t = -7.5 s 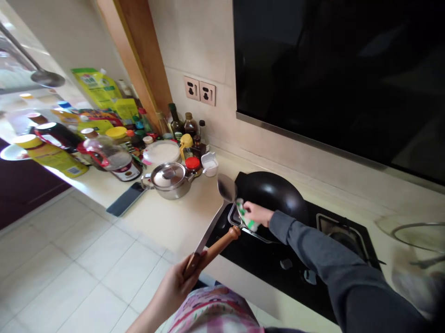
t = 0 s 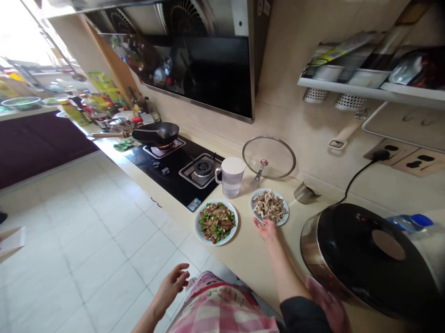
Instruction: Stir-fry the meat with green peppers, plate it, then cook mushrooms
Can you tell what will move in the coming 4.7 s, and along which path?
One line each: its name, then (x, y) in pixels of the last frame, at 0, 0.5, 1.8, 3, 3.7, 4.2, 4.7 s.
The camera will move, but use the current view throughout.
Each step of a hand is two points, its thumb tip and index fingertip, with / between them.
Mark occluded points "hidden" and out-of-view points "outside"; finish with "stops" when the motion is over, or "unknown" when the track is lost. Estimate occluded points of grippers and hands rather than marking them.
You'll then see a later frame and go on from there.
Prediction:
pink cloth: (328, 303) (335, 329) (288, 274) (279, 273) stops
black pressure cooker lid: (375, 259) (375, 259) (364, 250) (368, 254) (397, 257) (367, 269) (332, 283)
left hand: (190, 268)/(190, 266) (193, 227)/(197, 229) (280, 288)/(285, 268) (263, 301)/(269, 271) (259, 293)/(269, 271) (232, 274)/(241, 265) (220, 271)/(230, 263)
right hand: (261, 218)/(260, 215) (301, 300)/(310, 293) (364, 228)/(380, 230) (368, 235)/(371, 227) (424, 240)/(423, 229) unknown

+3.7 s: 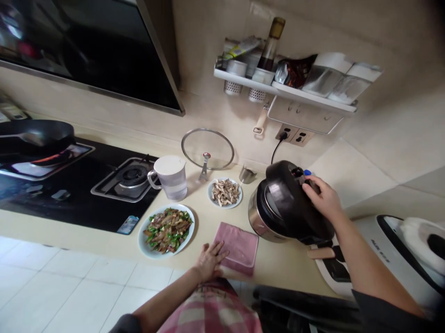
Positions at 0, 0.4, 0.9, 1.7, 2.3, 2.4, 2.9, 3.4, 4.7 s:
black pressure cooker lid: (298, 201) (280, 217) (254, 241) (223, 252) (257, 241) (283, 213) (284, 206) stops
left hand: (222, 277)/(228, 252) (192, 276)/(201, 261) (178, 281)/(188, 267) (174, 287)/(183, 277) (184, 285)/(193, 275) (185, 282)/(193, 273) (177, 286)/(182, 279) (173, 281)/(177, 275) (172, 248)/(167, 257)

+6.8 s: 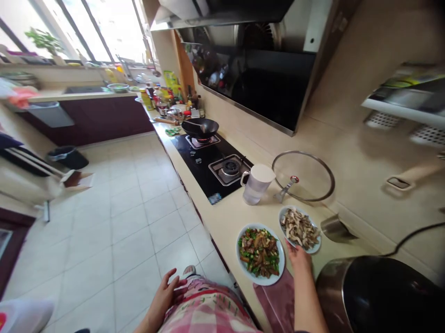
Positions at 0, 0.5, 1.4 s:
plate of sliced mushrooms: (273, 234) (253, 240) (206, 221)
left hand: (184, 273)/(178, 270) (195, 247)/(203, 242) (190, 228)/(194, 218)

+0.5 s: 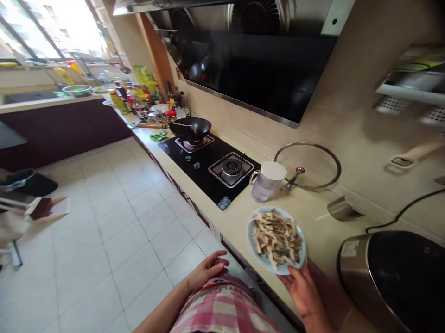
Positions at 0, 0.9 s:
plate of sliced mushrooms: (277, 240) (222, 229)
left hand: (222, 263)/(226, 254) (208, 242)/(207, 229)
right hand: (286, 265)/(291, 250) (273, 263)/(273, 260)

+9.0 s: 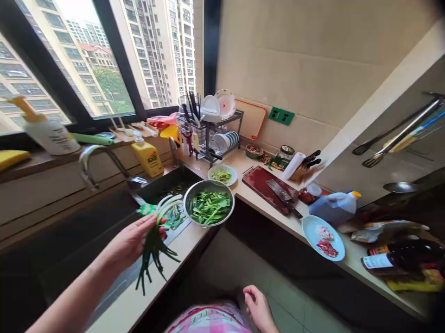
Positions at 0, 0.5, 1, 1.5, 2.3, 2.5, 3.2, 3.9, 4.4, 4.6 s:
bunch of scallions: (154, 236) (263, 187) (261, 178) (262, 183) (262, 183) (263, 183) (264, 185) stops
cleaver with black handle: (281, 194) (298, 181) (301, 163) (298, 149) (294, 154) (291, 158) (290, 160) (297, 154) (291, 152) (287, 157)
left hand: (163, 216)/(163, 217) (269, 190)/(268, 187) (268, 185)/(272, 185) (271, 188)/(271, 189) (273, 188)/(273, 190) (272, 189)/(271, 189) (268, 189)/(270, 188) stops
right hand: (246, 291)/(245, 294) (291, 209)/(292, 204) (297, 208)/(297, 205) (296, 198)/(294, 197) (291, 200)/(289, 199) (287, 203)/(287, 202) (286, 204)/(285, 204) (293, 202)/(293, 203) (290, 201)/(287, 200) (286, 203)/(284, 203)

